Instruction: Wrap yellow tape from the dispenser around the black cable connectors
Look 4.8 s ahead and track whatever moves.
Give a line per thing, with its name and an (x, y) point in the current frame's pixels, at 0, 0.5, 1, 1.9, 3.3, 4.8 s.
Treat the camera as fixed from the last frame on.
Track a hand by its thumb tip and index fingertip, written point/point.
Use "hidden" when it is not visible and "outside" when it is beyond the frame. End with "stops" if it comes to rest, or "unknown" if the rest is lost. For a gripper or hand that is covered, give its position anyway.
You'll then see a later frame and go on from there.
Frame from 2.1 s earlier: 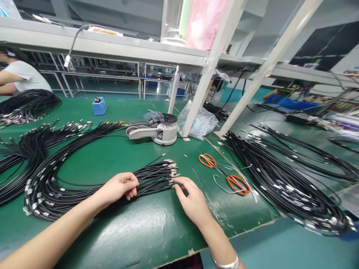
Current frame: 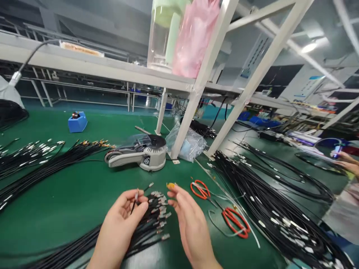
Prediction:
black cable with metal connector: (135, 201) (138, 237) (149, 245) (168, 257) (172, 265) (170, 259)
piece of yellow tape: (171, 185) (161, 238) (157, 254) outside outside hidden
left hand: (151, 203)/(143, 196) (161, 242)/(151, 223) (159, 257)/(157, 236) (161, 263)/(172, 248) outside (159, 268)/(168, 267)
right hand: (179, 192)/(171, 185) (167, 266)/(157, 241) (162, 263)/(160, 250) outside outside (172, 266)/(170, 262)

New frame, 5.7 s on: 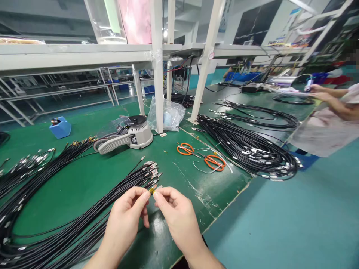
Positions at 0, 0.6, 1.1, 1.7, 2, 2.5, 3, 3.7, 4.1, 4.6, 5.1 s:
piece of yellow tape: (152, 191) (150, 191) (150, 190) (157, 195) (157, 196) stops
left hand: (152, 190)/(149, 201) (151, 189)/(150, 199) (150, 190)/(149, 203) (149, 200)/(156, 198) (148, 202)/(156, 194) (147, 200)/(156, 200) (149, 207)/(158, 204) (145, 204)/(158, 194) (148, 199)/(154, 191) (154, 196)/(153, 204) (150, 203)/(158, 198)
right hand: (154, 191)/(152, 196) (152, 192)/(150, 198) (151, 191)/(150, 196) (157, 197)/(159, 203) (159, 198)/(157, 202) (159, 201)/(157, 205) (157, 199)/(157, 205) (156, 198)/(157, 204) (156, 196)/(155, 200) (158, 198)/(159, 204) (158, 199)/(159, 206)

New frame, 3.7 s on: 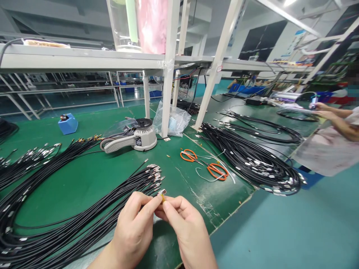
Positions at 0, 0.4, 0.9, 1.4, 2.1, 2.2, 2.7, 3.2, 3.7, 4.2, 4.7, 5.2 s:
left hand: (149, 205)/(164, 195) (153, 201)/(159, 193) (159, 197)/(157, 206) (155, 204)/(163, 200) (158, 195)/(155, 205) (159, 195)/(156, 205) (159, 194)/(156, 204) (159, 195)/(157, 207) (158, 194)/(157, 210) (158, 192)/(156, 207) (160, 196)/(158, 203) (159, 201)/(161, 206)
right hand: (163, 200)/(161, 206) (162, 198)/(160, 202) (163, 200)/(163, 206) (164, 201)/(163, 208) (162, 199)/(161, 206) (162, 199)/(162, 205) (161, 195)/(161, 203) (160, 194)/(160, 202) (161, 195)/(157, 200) (161, 198)/(160, 201) (165, 201)/(163, 202) (165, 197)/(164, 199)

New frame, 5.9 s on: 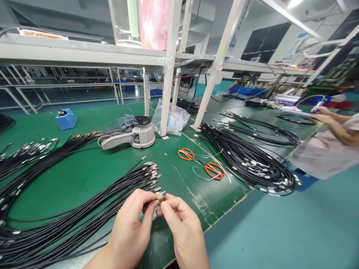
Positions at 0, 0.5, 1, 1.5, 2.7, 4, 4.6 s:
black cable with metal connector: (159, 196) (159, 196) (159, 195) (157, 193) (157, 193) (155, 195) (155, 205)
piece of yellow tape: (160, 200) (160, 199) (160, 197) (157, 195) (157, 194) (156, 195) (156, 202)
left hand: (154, 201)/(159, 200) (149, 203)/(163, 204) (150, 204)/(163, 200) (149, 201)/(158, 192) (155, 197)/(155, 204) (157, 193)/(155, 206) (157, 201)/(153, 214)
right hand: (162, 202)/(161, 212) (160, 198)/(160, 204) (160, 197)/(160, 204) (159, 196)/(156, 201) (162, 195)/(159, 201) (159, 192)/(157, 199) (159, 200)/(159, 207)

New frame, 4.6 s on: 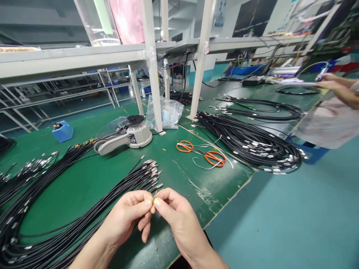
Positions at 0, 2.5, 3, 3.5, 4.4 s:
clear bluish plastic bag: (118, 124) (118, 124) (117, 126) (64, 146) (76, 163)
right hand: (154, 198)/(157, 204) (166, 170)/(166, 171) unknown

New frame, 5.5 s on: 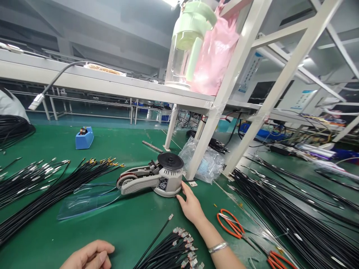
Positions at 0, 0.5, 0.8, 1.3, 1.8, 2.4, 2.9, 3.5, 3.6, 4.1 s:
right hand: (177, 195)/(180, 180) (176, 196)/(179, 184) (171, 198)/(172, 204) (174, 198)/(173, 203) (174, 198)/(172, 203) (170, 198)/(169, 204) (170, 199)/(168, 204) (178, 197)/(176, 202) (177, 198)/(176, 203) (170, 198)/(168, 204)

